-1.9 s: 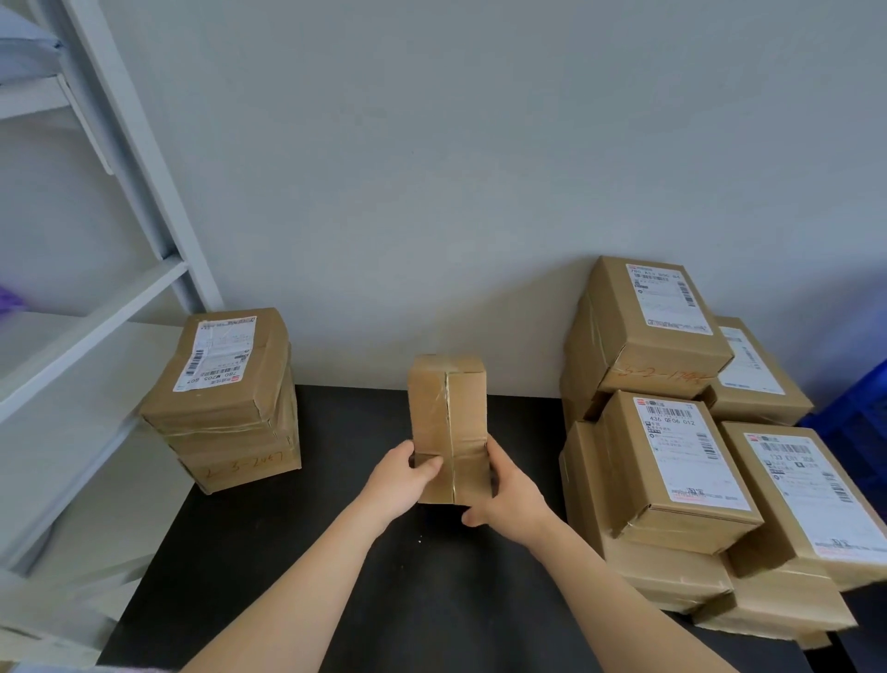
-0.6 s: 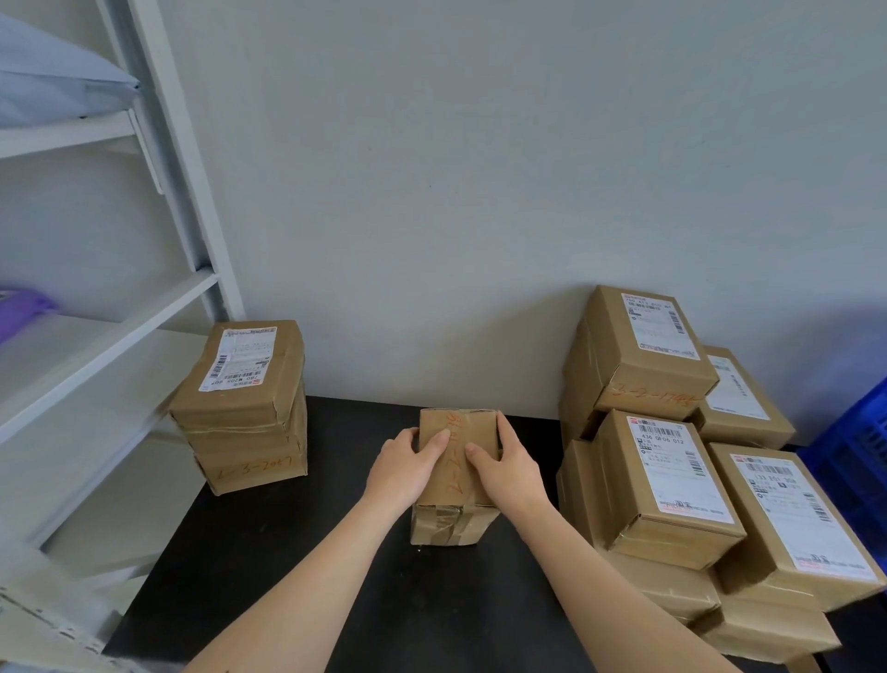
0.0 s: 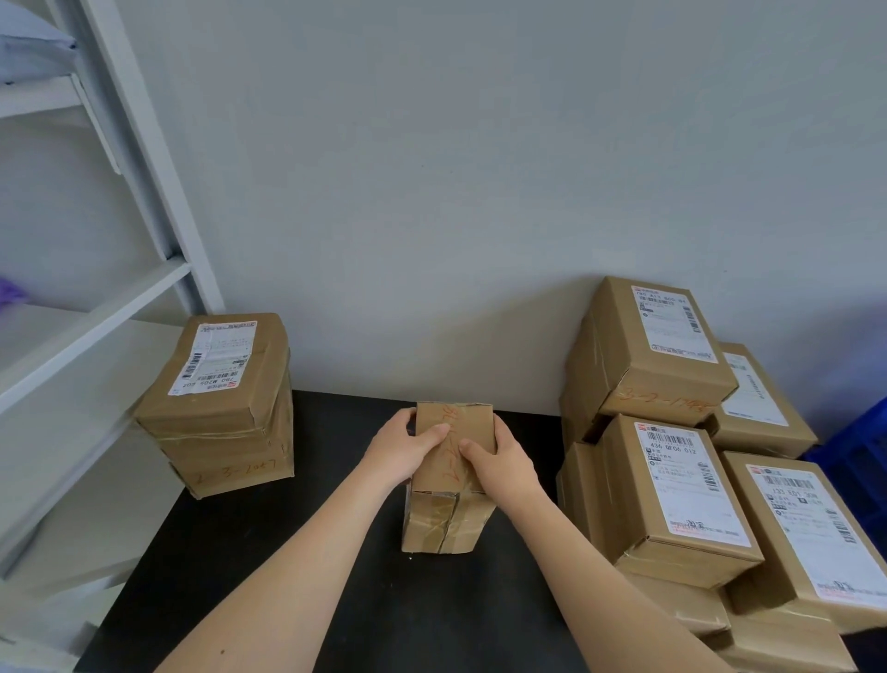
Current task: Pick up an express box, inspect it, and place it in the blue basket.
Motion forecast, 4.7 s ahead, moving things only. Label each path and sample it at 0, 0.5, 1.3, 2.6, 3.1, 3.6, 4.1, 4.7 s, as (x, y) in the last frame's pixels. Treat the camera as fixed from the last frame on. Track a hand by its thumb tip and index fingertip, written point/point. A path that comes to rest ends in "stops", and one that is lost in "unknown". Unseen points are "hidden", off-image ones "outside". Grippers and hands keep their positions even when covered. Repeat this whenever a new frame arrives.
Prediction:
cardboard box with yellow-marked shipping label: (449, 476) (449, 477) (431, 486) (421, 410) (605, 336) outside outside outside
left hand: (447, 420)/(422, 405) (435, 413)/(419, 406) (385, 447)/(387, 435) (414, 395)/(395, 396) (575, 315)/(501, 275) outside outside outside
right hand: (459, 434)/(485, 409) (458, 435)/(482, 412) (397, 430)/(442, 384) (488, 393)/(520, 382) (659, 345)/(668, 319) outside outside outside

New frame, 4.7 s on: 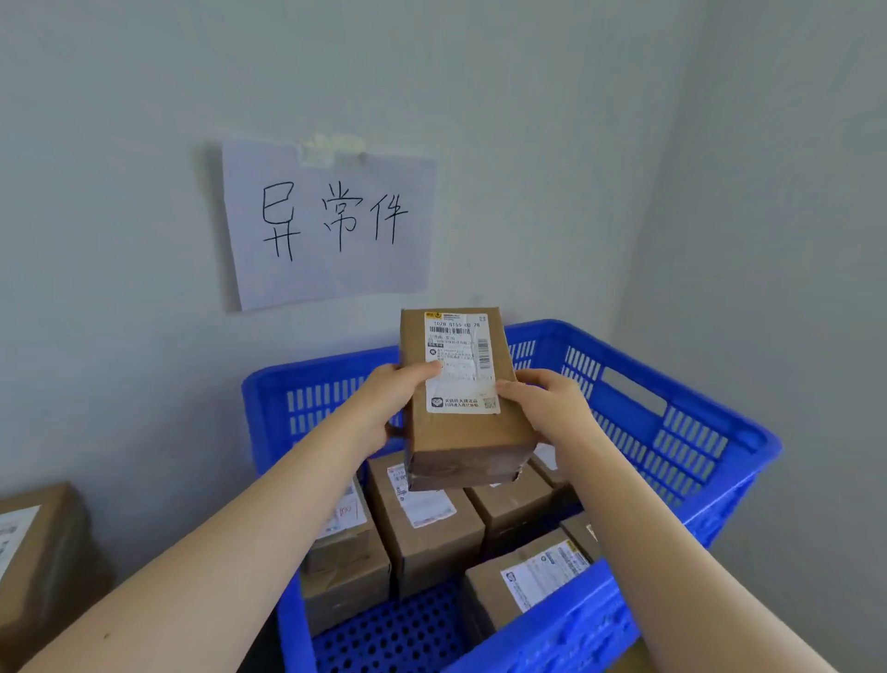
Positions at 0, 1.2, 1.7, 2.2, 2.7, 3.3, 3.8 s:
cardboard box with yellow-marked shipping label: (463, 395) (438, 431) (419, 544) (435, 649) (428, 644) (428, 644) hidden
left hand: (440, 364)/(442, 374) (441, 394)/(392, 417) (431, 519)/(425, 480) (437, 606)/(428, 576) (391, 472)/(382, 479) (236, 431)/(222, 411) outside
right hand: (496, 375)/(511, 366) (461, 455)/(446, 436) (486, 483)/(448, 469) (468, 513)/(437, 508) (430, 451)/(422, 457) (279, 426)/(254, 423) outside

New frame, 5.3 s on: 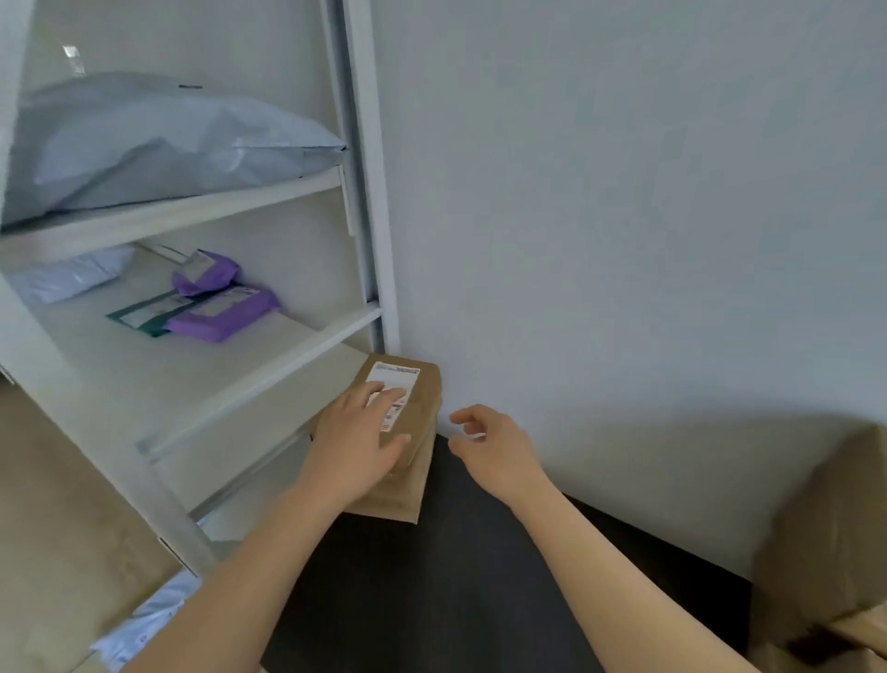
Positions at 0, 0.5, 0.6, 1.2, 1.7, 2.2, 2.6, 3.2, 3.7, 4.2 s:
cardboard box with red-marked shipping label: (385, 412) (359, 389) (357, 389) (472, 421) (554, 576) (555, 591) (556, 590) (556, 591) (555, 590) (561, 583)
left hand: (410, 425)/(402, 376) (375, 404)/(361, 370) (378, 400)/(365, 366) (485, 433)/(467, 394) (538, 582)/(516, 514) (552, 576)/(513, 522) (549, 576)/(509, 527) (545, 580)/(509, 544) (552, 583)/(511, 546) (537, 524)/(519, 536)
right hand: (452, 432)/(449, 411) (381, 410)/(414, 415) (382, 410)/(414, 413) (517, 448)/(557, 441) (563, 583)/(613, 579) (562, 583)/(610, 572) (561, 586)/(608, 573) (560, 586)/(607, 574) (569, 593)/(600, 586) (577, 589)/(599, 577)

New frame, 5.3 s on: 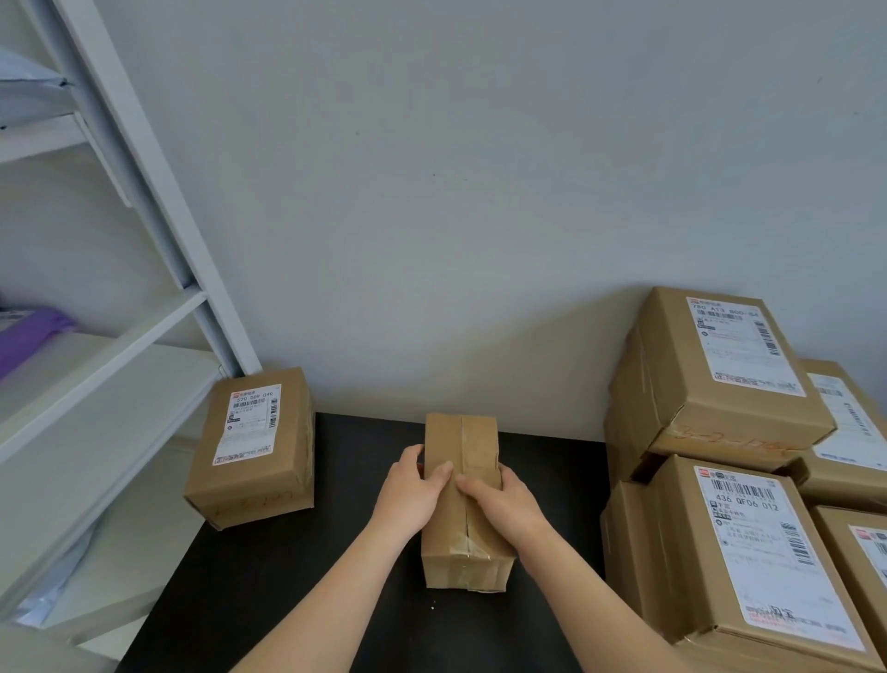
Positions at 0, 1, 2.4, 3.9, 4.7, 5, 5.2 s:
left hand: (451, 457)/(424, 437) (450, 459)/(430, 441) (407, 449)/(391, 471) (460, 480)/(417, 447) (459, 480)/(417, 450) (458, 481)/(409, 445) (458, 481)/(402, 446)
right hand: (453, 472)/(486, 459) (450, 478)/(480, 463) (483, 460)/(496, 443) (467, 482)/(495, 474) stops

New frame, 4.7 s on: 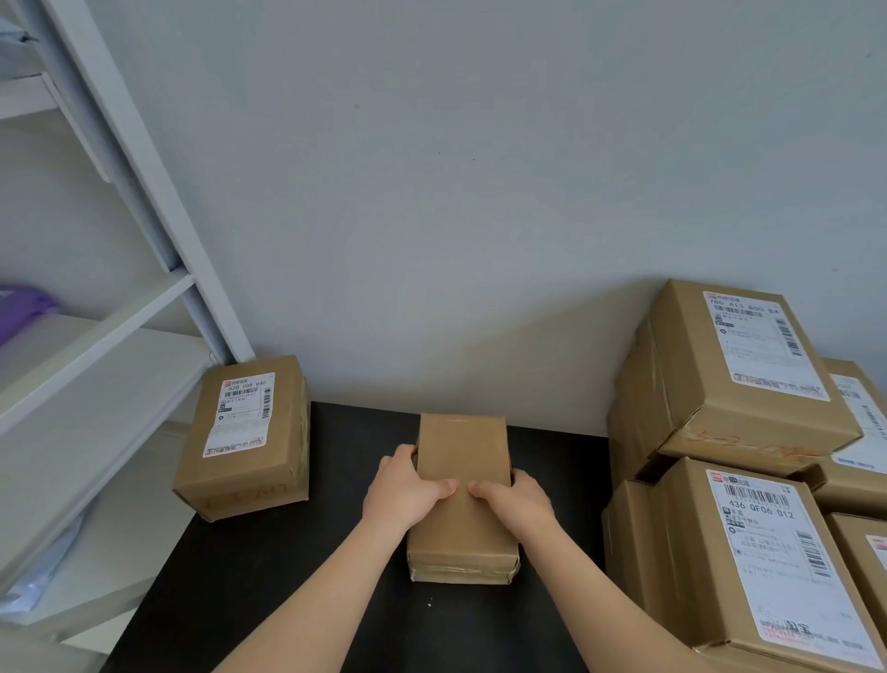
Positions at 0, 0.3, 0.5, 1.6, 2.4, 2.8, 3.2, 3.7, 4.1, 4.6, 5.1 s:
cardboard box with red-marked shipping label: (463, 497) (463, 497) (463, 498) (462, 490) (444, 489) (445, 489) (457, 489) (457, 489) (456, 489) (455, 486) (455, 474)
left hand: (459, 477)/(415, 444) (458, 478)/(408, 439) (458, 478)/(400, 440) (432, 445)/(416, 470) (422, 431)/(409, 438) (440, 452)/(413, 436) (453, 450)/(433, 432) (452, 451)/(429, 436) (450, 451)/(428, 436) (451, 446)/(431, 438) (413, 398)/(426, 412)
right hand: (468, 479)/(497, 471) (468, 480)/(497, 472) (467, 480)/(497, 473) (476, 462)/(508, 441) (470, 443)/(483, 450) (447, 468)/(475, 452) (461, 469)/(476, 459) (462, 471)/(478, 463) (462, 470)/(476, 462) (463, 464)/(476, 463) (505, 410)/(494, 427)

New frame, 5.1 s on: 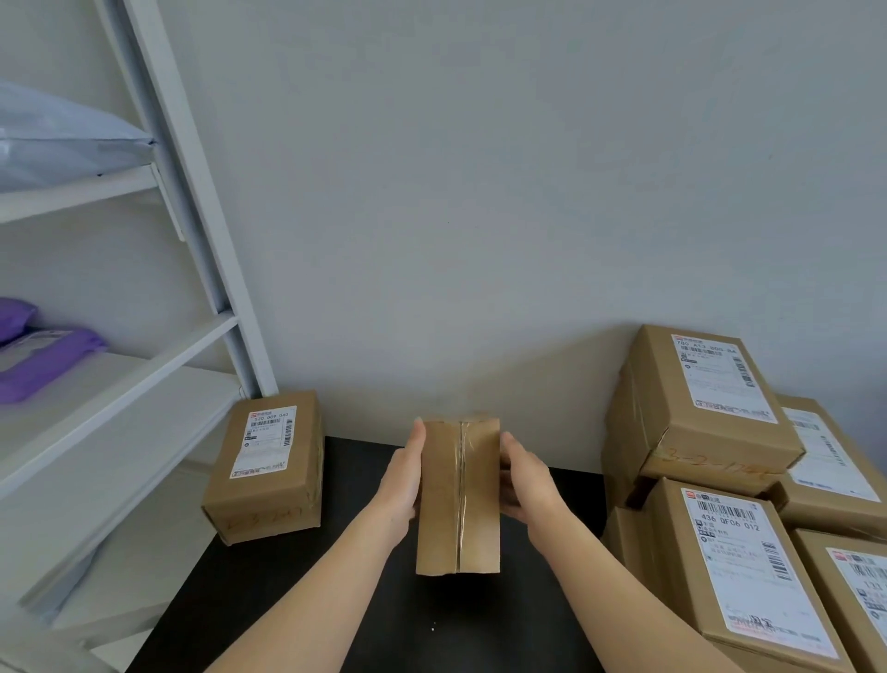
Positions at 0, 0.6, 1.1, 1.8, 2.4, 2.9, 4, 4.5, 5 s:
cardboard box with red-marked shipping label: (459, 495) (463, 490) (471, 491) (470, 490) (471, 490) (474, 491) (464, 468) (466, 471) (468, 493)
left hand: (423, 421)/(433, 438) (461, 442)/(436, 451) (472, 453)/(444, 452) (471, 454)/(448, 453) (450, 434)/(444, 451) (422, 528)/(424, 490) (460, 491)/(442, 479) (450, 433)/(442, 448) (454, 438)/(437, 448)
right hand: (503, 436)/(494, 453) (476, 447)/(496, 464) (486, 457)/(506, 469) (486, 454)/(504, 459) (500, 444)/(509, 462) (525, 525)/(518, 500) (471, 544)/(493, 473) (471, 449)/(492, 439) (482, 448)/(494, 454)

